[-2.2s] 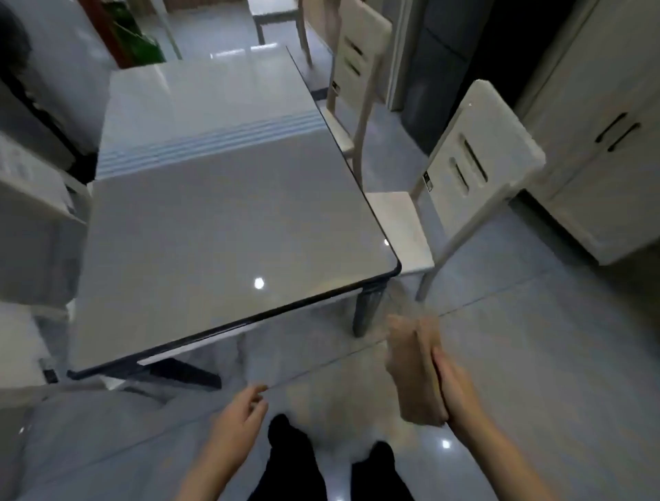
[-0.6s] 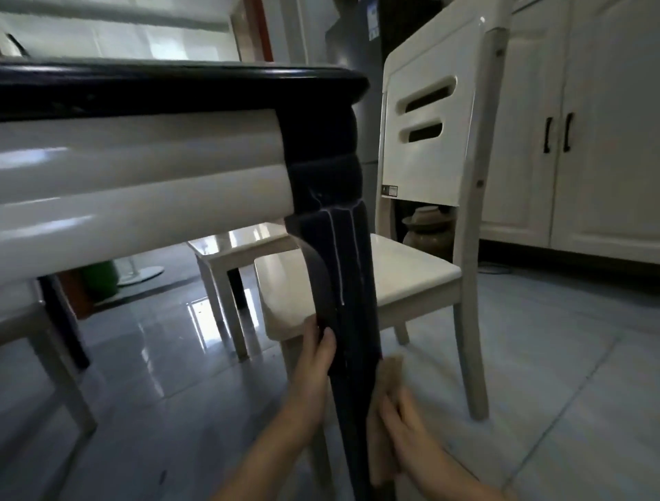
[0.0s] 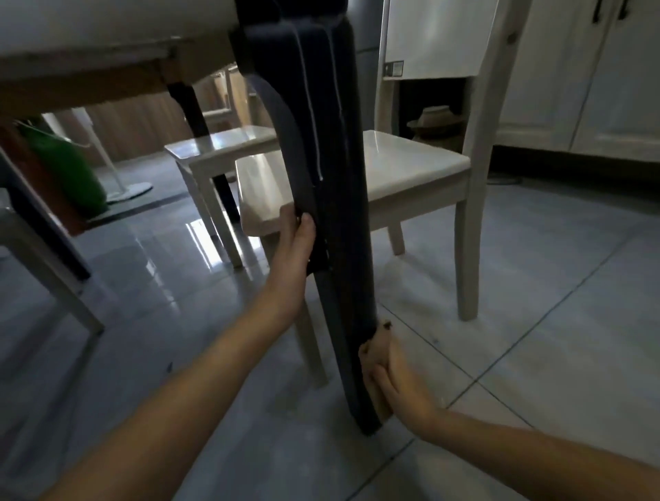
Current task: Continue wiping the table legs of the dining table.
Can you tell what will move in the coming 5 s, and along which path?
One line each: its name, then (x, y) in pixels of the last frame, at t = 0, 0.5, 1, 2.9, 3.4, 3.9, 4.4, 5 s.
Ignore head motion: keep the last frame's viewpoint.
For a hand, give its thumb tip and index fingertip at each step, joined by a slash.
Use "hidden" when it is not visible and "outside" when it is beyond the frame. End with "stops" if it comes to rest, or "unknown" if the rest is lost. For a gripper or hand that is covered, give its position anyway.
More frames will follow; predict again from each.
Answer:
brown cloth: (376, 367) (368, 274) (351, 84) hidden hidden (350, 244) (367, 316) (379, 404)
right hand: (370, 362)/(373, 330) (346, 395)/(358, 353) (330, 103)/(341, 63) unknown

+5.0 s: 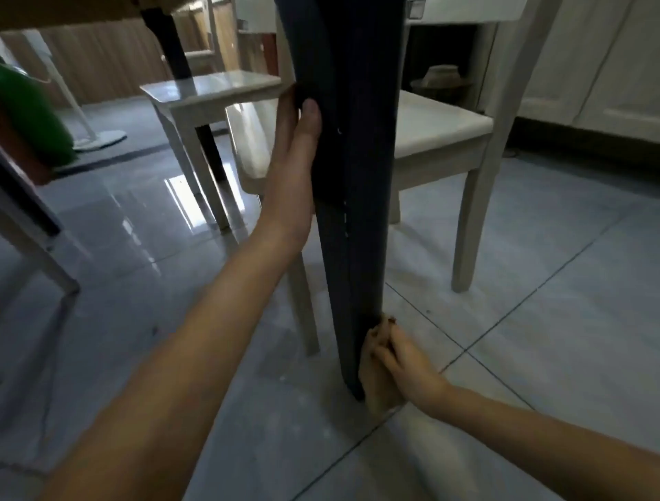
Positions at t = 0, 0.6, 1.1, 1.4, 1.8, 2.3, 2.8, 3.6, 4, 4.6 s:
left hand: (309, 106)/(313, 91) (262, 148)/(278, 143) unknown

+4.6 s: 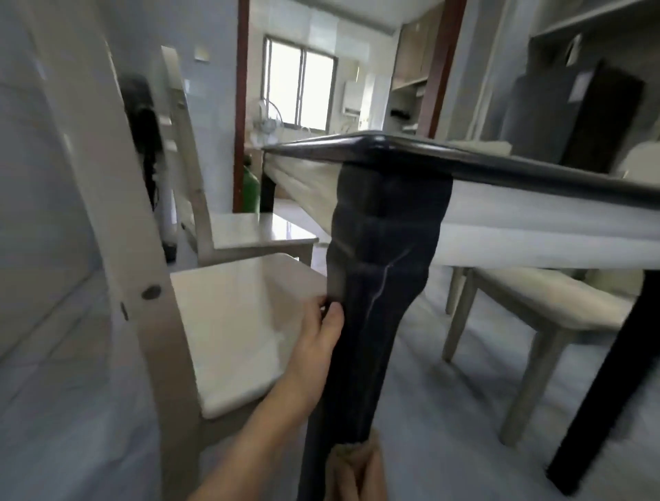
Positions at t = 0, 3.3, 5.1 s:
brown cloth: (353, 462) hidden (348, 478)

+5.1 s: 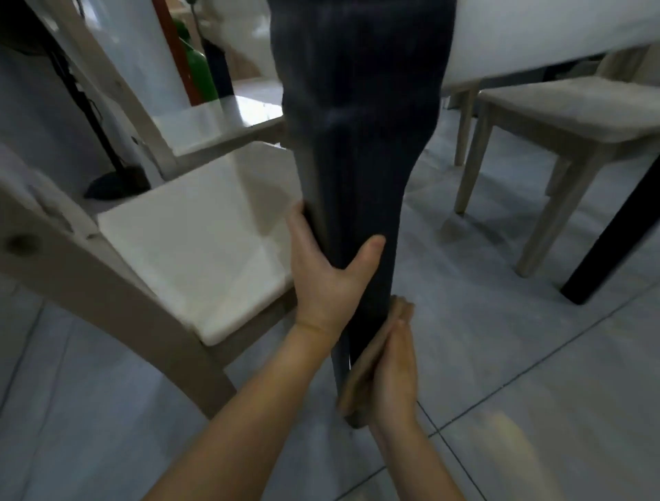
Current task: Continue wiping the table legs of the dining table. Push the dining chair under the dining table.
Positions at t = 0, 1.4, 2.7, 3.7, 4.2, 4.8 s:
brown cloth: (373, 356) hidden outside hidden hidden outside

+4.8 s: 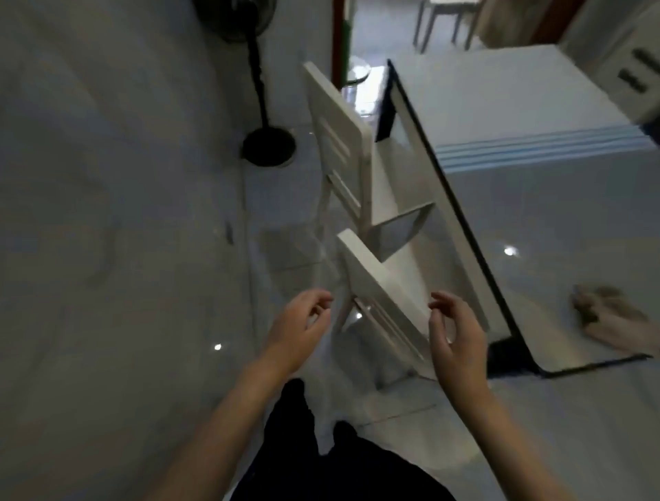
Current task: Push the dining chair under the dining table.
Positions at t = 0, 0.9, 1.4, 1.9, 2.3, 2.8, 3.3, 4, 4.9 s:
white dining chair: (390, 305) (416, 305) (403, 283) (428, 267) (447, 267) (461, 263) (449, 243) stops
white dining chair: (356, 176) (356, 176) (356, 176) (356, 176) (356, 176) (356, 176) (356, 176) (356, 176) (365, 166)
left hand: (330, 312)/(334, 305) (379, 253)/(365, 255) (375, 218)/(363, 218) (419, 186)/(409, 189) (457, 175)/(446, 179) (468, 173)/(456, 178) (424, 156)/(426, 163) (295, 123)/(299, 126) (330, 70)/(321, 74)
right hand: (434, 309)/(432, 297) (462, 341)/(452, 372) (434, 329)/(421, 343) (458, 288)/(446, 300) (505, 268)/(488, 281) (515, 264)/(500, 279) (459, 209)/(458, 214) (363, 124)/(362, 115) (360, 112)/(352, 129)

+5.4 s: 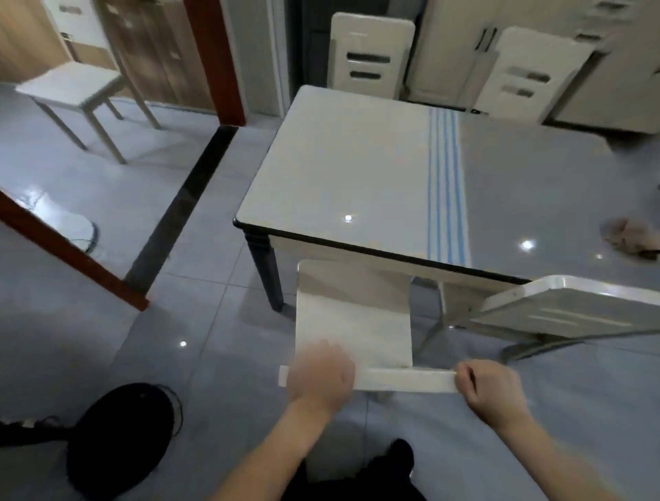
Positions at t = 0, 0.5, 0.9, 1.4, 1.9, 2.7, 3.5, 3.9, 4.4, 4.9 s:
white dining chair: (356, 346) (351, 324) (364, 309) (365, 292) (358, 286) (371, 285) (371, 285) hidden hidden hidden
left hand: (341, 356)/(332, 372) (316, 302)/(308, 316) (329, 250)/(320, 267) (339, 221)/(332, 233) (338, 224)/(337, 235) outside/(176, 497) (62, 321)/(69, 317) (27, 259)/(35, 256) (66, 153)/(72, 154) (123, 104)/(127, 105)
right hand: (460, 367)/(468, 386) (429, 329)/(434, 349) (432, 273)/(436, 295) (433, 242)/(441, 265) (434, 240)/(438, 254) (293, 331)/(288, 344) (212, 254)/(205, 261) (166, 181)/(157, 186) (190, 148)/(184, 152) (219, 126)/(213, 126)

